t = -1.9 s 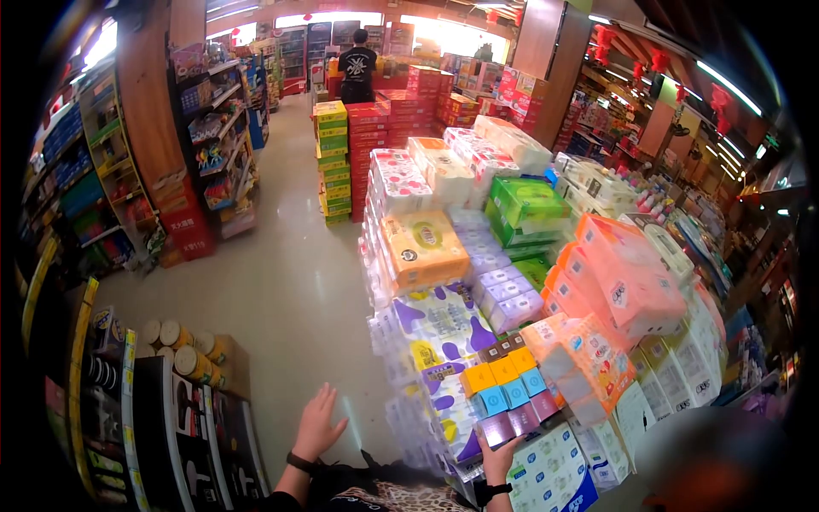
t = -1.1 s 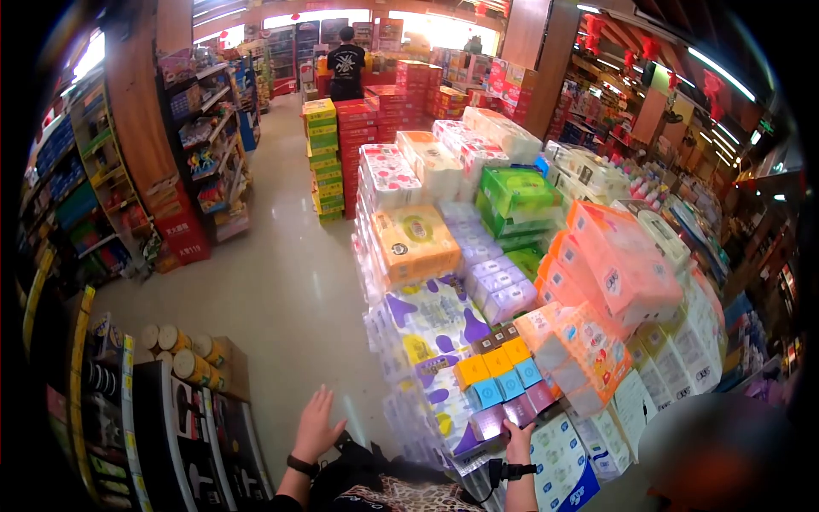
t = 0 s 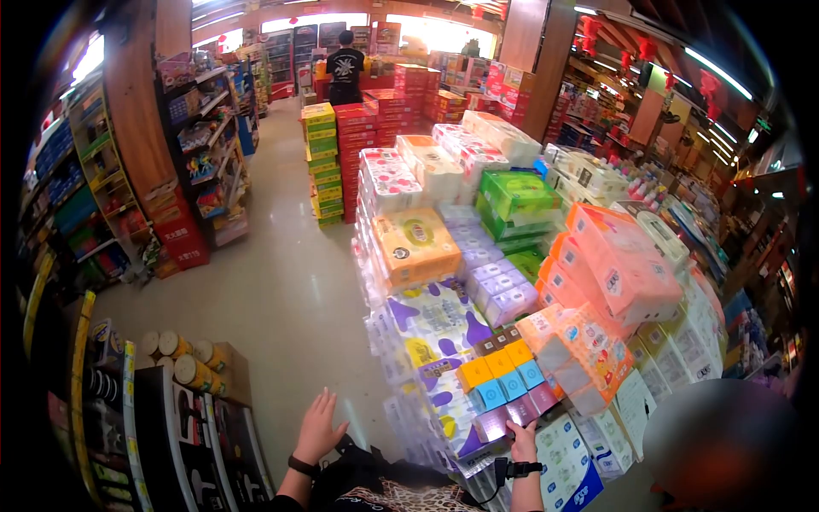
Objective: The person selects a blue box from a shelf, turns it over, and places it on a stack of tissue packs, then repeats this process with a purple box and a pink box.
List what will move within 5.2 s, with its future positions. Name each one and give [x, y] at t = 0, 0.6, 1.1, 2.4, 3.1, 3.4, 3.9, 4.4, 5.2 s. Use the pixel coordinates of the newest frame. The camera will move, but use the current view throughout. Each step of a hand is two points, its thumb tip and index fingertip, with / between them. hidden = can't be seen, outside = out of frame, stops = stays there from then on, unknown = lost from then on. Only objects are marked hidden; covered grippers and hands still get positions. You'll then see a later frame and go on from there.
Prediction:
right hand: [509, 423]/[529, 409] [507, 422]/[523, 410] [525, 412]/[530, 407] [498, 430]/[506, 424] [489, 431]/[509, 423] [489, 432]/[508, 423] [490, 432]/[508, 422] [489, 431]/[508, 421] [481, 442]/[484, 443]

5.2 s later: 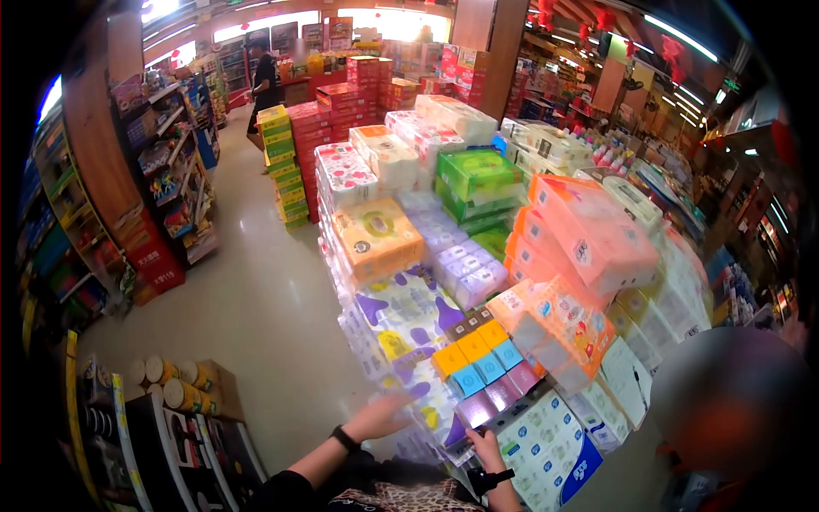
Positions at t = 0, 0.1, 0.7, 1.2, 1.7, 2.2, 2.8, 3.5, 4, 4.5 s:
left hand: [412, 422]/[416, 396] [430, 422]/[436, 397] [455, 428]/[458, 400] [454, 433]/[456, 400] [413, 408]/[409, 379] [260, 426]/[237, 400] [156, 502]/[134, 489] unknown
right hand: [466, 429]/[469, 429] [468, 427]/[468, 430] [480, 422]/[477, 421] [473, 423]/[476, 420] [473, 421]/[487, 406] [367, 420]/[372, 402] [170, 442]/[167, 435] unknown

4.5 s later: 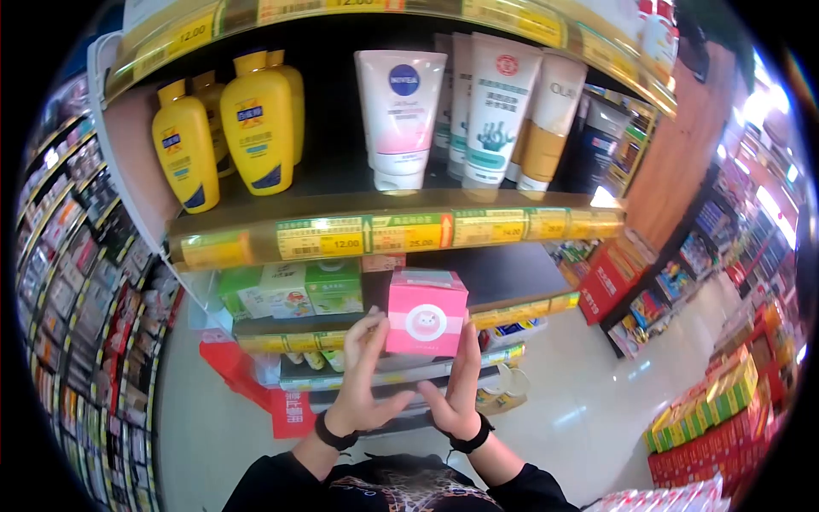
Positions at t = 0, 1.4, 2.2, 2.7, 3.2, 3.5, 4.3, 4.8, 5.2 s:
pink box with white round logo: [426, 315] outside hidden hidden hidden hidden hidden hidden hidden
left hand: [414, 395]/[380, 318] outside unknown
right hand: [418, 381]/[466, 319] outside unknown

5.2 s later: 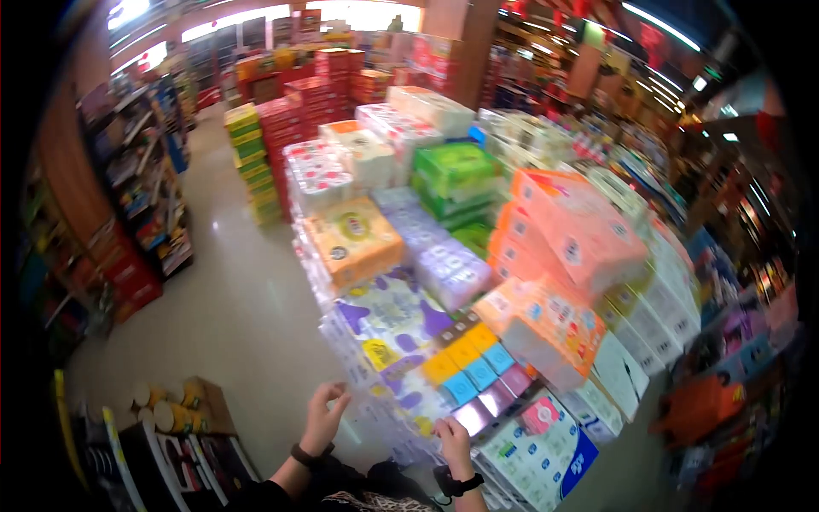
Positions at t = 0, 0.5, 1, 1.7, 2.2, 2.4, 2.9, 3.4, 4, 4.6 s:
left hand: [347, 399]/[344, 390] [188, 443]/[171, 425] outside/[131, 508] unknown
right hand: [436, 426]/[440, 420] [293, 424]/[293, 410] [162, 467]/[162, 460] unknown

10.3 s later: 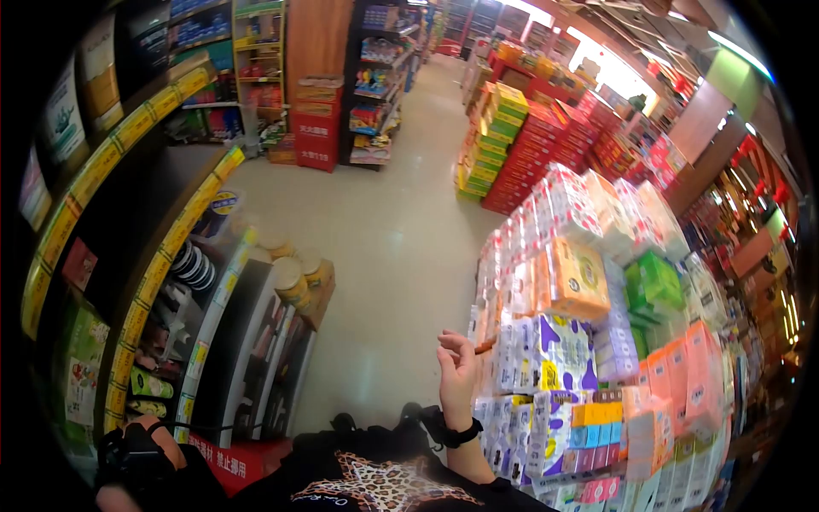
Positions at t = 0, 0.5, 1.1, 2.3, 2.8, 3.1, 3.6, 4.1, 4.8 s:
right hand: [440, 349]/[442, 338] [425, 288]/[424, 277] unknown

